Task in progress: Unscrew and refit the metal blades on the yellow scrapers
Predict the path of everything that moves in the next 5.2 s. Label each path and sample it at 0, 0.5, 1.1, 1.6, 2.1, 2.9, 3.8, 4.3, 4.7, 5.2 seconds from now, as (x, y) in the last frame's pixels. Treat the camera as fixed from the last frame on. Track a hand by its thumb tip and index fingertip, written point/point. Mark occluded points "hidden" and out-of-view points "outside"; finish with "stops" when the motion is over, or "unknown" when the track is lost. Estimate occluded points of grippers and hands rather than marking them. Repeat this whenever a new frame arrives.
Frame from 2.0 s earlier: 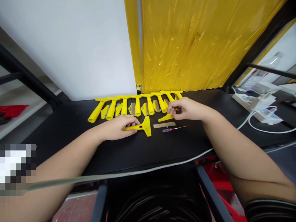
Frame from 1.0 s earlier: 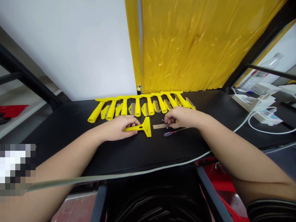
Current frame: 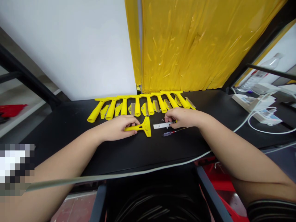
metal scraper blade: (164, 125) (164, 125) (156, 115) (154, 118) (156, 110) (153, 119) (150, 126) stops
yellow clamp plate: hidden hidden hidden hidden hidden (189, 119) (189, 119) (181, 118) (178, 116) (162, 116)
left hand: (138, 132)/(140, 128) (138, 132)/(139, 128) (139, 130)/(139, 126) (140, 128)/(142, 122) (139, 129)/(141, 124) (139, 130)/(144, 121) (136, 134)/(149, 124) (135, 134)/(149, 126) stops
right hand: (174, 126)/(169, 125) (173, 124)/(171, 124) (162, 122)/(164, 116) (155, 126)/(154, 116) (157, 114)/(159, 113) (152, 121)/(156, 110) (167, 115)/(168, 115) (186, 120)/(182, 119) (174, 116)/(174, 112) (157, 111)/(159, 110)

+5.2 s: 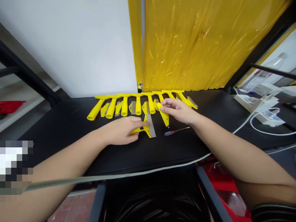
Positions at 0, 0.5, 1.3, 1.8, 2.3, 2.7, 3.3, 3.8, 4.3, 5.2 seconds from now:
yellow scraper handle: (137, 129) (137, 129) (137, 127) (137, 126) (137, 125) (137, 125) (138, 126) (138, 128) (139, 128) (140, 124)
metal scraper blade: (151, 125) (152, 124) (152, 122) (151, 121) (151, 121) (152, 119) (154, 117) (156, 121) stops
yellow clamp plate: (164, 115) (166, 113) (161, 106) (154, 120) (153, 118) (152, 117) (151, 119) (152, 122) stops
left hand: (137, 133)/(150, 126) (137, 132)/(151, 122) (137, 129)/(150, 119) (137, 128)/(149, 118) (137, 127)/(149, 117) (138, 127)/(148, 120) (139, 128)/(151, 123) (140, 129)/(153, 125) stops
right hand: (159, 110)/(161, 109) (159, 106)/(164, 108) (159, 110)/(159, 107) (154, 118)/(153, 117) (153, 117)/(154, 109) (152, 119)/(154, 111) (150, 120)/(154, 114) (150, 119)/(156, 116) (152, 117)/(157, 115) (150, 121)/(155, 118)

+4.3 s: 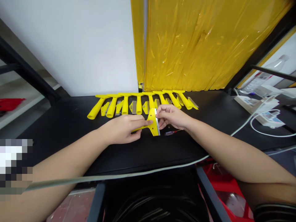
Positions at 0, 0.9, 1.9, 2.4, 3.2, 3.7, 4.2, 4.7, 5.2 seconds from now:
yellow scraper handle: (139, 128) (141, 124) (139, 125) (141, 128) (139, 127) (139, 126) (139, 122) (139, 121) (132, 123)
metal scraper blade: (158, 121) (159, 120) (157, 123) (160, 128) (158, 125) (157, 123) (156, 114) (156, 114) (153, 105)
yellow clamp plate: (154, 122) (154, 121) (153, 123) (156, 129) (154, 126) (153, 123) (152, 115) (152, 114) (151, 109)
small metal nut: hidden hidden (166, 126) (155, 120) hidden hidden hidden hidden hidden
left hand: (140, 129)/(152, 126) (140, 128)/(153, 126) (140, 129)/(152, 128) (142, 134)/(154, 131) (141, 131)/(153, 131) (140, 129)/(152, 128) (141, 125)/(153, 122) (141, 124)/(153, 119) (140, 120)/(147, 111)
right hand: (153, 117)/(158, 115) (151, 121)/(156, 118) (167, 126)/(167, 127) (154, 122)/(157, 118) (170, 119)/(168, 119) (168, 122)/(167, 123) (154, 124)/(155, 122) (155, 121)/(158, 110) (166, 119)/(163, 119)

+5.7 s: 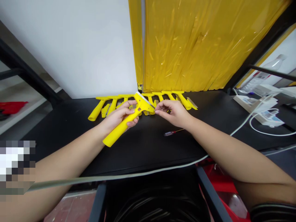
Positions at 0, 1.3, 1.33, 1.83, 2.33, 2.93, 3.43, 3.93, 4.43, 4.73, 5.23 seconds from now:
metal scraper blade: (146, 101) (146, 103) (146, 103) (140, 99) (139, 98) (140, 98) (140, 98) (140, 96) stops
small screwdriver: (174, 132) (174, 132) (174, 132) (164, 105) (163, 104) (162, 106) (160, 107) stops
left hand: (135, 113)/(135, 103) (141, 117)/(137, 108) (141, 117)/(136, 108) (139, 114)/(132, 104) (138, 113)/(131, 103) (140, 114)/(131, 104) stops
right hand: (155, 112)/(156, 113) (170, 137)/(166, 130) (171, 137)/(167, 132) (167, 108)/(173, 103) (165, 107)/(172, 103) (162, 104)/(165, 105) (159, 110)/(161, 109) (160, 109)/(161, 107) (161, 104)/(163, 109) (159, 108)/(162, 106) (159, 106)/(163, 113)

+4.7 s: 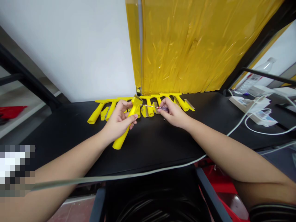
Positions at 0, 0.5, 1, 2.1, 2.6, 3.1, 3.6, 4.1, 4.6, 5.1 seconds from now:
yellow scraper handle: (128, 125) (128, 125) (128, 124) (132, 133) (134, 137) (135, 138) (128, 132) (128, 131) (129, 131) (129, 129)
metal scraper blade: (139, 98) (140, 99) (141, 101) (152, 112) (149, 110) (147, 109) (144, 108) (143, 108) (142, 106) (140, 104)
small screwdriver: (158, 107) (158, 108) (157, 109) (157, 110) (153, 113) (154, 113) (157, 111) stops
left hand: (140, 117)/(130, 109) (140, 117)/(131, 110) (142, 119)/(133, 111) (147, 125)/(144, 116) (151, 128)/(146, 118) (151, 129)/(147, 119) (144, 122)/(138, 112) (142, 120)/(136, 110) stops
right hand: (158, 110)/(160, 108) (157, 109)/(162, 115) (157, 109)/(160, 116) (154, 117)/(153, 114) (152, 119)/(150, 118) (148, 121)/(152, 117) (156, 116)/(159, 112) (157, 117)/(159, 115) (156, 111)/(157, 115) (156, 109)/(158, 115)

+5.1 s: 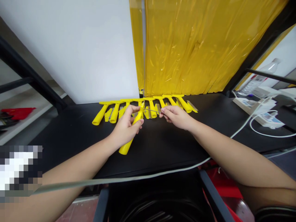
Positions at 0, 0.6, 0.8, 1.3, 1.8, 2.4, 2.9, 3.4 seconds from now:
yellow scraper handle: (133, 130) (133, 129) (132, 127) (132, 126) (131, 124) (127, 124) (149, 123) (198, 97)
metal scraper blade: (143, 106) (143, 105) hidden hidden hidden (134, 96) (137, 103) (188, 84)
yellow clamp plate: hidden hidden hidden hidden hidden (134, 101) (139, 107) (189, 87)
small screwdriver: (160, 113) (159, 112) (159, 110) (161, 109) (161, 110) (162, 108) (156, 120) (201, 90)
left hand: (145, 121)/(140, 112) (145, 121)/(140, 112) (144, 119)/(138, 112) (144, 120)/(140, 111) (140, 119)/(140, 109) (138, 109)/(133, 108) (147, 112)/(142, 110) (144, 122)/(141, 117)
right hand: (159, 110)/(161, 117) (158, 113)/(162, 113) (160, 109)/(163, 115) (161, 107)/(165, 116) (160, 110)/(168, 118) (162, 118)/(163, 118) (147, 133)/(150, 123) (194, 96)/(194, 98)

